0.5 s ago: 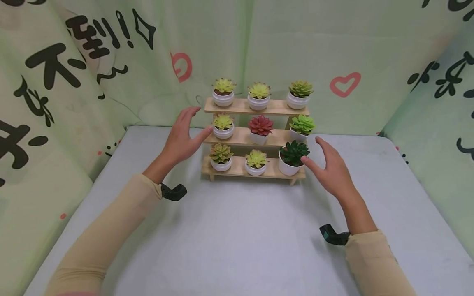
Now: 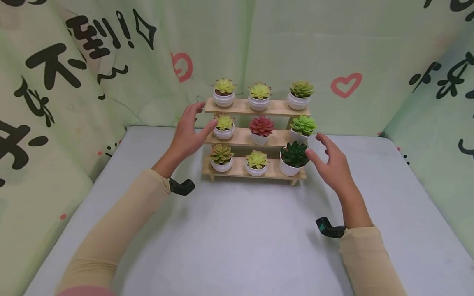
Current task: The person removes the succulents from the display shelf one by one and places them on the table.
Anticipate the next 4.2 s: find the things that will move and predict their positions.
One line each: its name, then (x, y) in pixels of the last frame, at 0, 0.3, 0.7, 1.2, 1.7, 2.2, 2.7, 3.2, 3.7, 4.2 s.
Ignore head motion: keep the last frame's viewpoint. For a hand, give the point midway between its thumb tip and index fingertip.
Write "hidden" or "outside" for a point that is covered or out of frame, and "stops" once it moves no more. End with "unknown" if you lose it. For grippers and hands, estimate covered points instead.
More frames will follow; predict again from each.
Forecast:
yellow-green succulent in white pot: (224, 94) (224, 94) (224, 94) (224, 94) (224, 92) (224, 93) (223, 93) (216, 94) (204, 97) (196, 96)
left hand: (218, 113) (219, 110) (219, 103) (219, 98) (228, 92) (229, 93) (230, 93) (223, 93) (210, 96) (203, 95)

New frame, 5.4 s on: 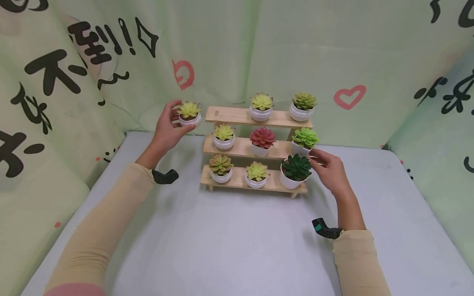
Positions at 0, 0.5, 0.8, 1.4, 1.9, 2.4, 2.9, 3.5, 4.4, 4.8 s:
yellow-green succulent in white pot: (190, 114) (188, 120) (188, 123) (190, 127) (189, 132) (190, 135) (191, 139) (191, 142) stops
left hand: (196, 114) (196, 118) (196, 121) (197, 126) (197, 130) (198, 134) (199, 138) (199, 140) stops

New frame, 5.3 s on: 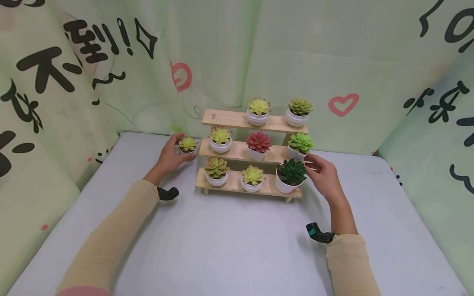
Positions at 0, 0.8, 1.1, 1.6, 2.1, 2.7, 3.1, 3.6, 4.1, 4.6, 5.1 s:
left hand: (197, 144) (197, 142) (198, 142) (198, 141) (201, 139) (206, 138) (211, 138) (216, 138) (220, 138) (221, 138) (224, 139)

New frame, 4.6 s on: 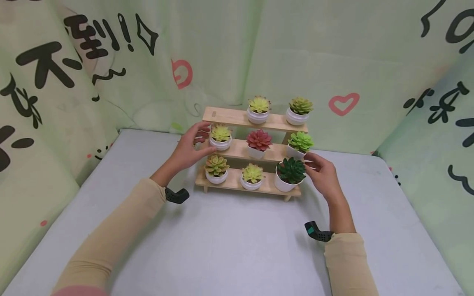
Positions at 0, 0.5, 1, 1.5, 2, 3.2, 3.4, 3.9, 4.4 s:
yellow-green succulent in white pot: (220, 137) (220, 138) (220, 137) (220, 138) (218, 137) (209, 138) (207, 138) (201, 137) (197, 136)
left hand: (221, 136) (224, 136) (227, 136) (228, 137) (227, 136) (218, 137) (215, 137) (210, 136) (206, 135)

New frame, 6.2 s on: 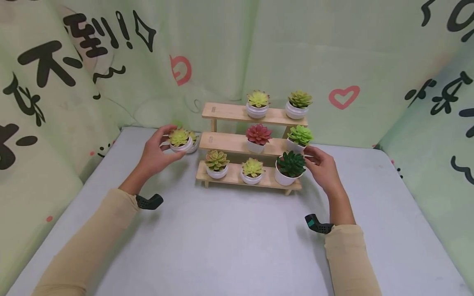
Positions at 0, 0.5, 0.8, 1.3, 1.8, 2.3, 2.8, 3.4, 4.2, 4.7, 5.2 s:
yellow-green succulent in white pot: (180, 141) (179, 144) (179, 146) (181, 151) (183, 153) stops

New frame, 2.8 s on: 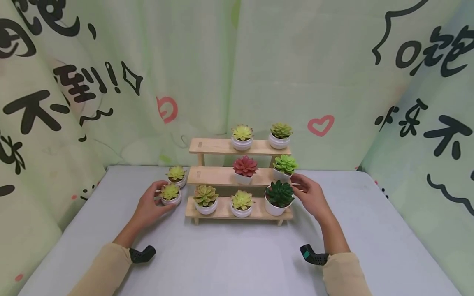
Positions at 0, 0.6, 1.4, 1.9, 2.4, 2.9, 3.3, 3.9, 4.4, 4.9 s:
left hand: (179, 192) (179, 190) (184, 191) (189, 191) (196, 195) (203, 197) (205, 196) (209, 197) (211, 197) (213, 196)

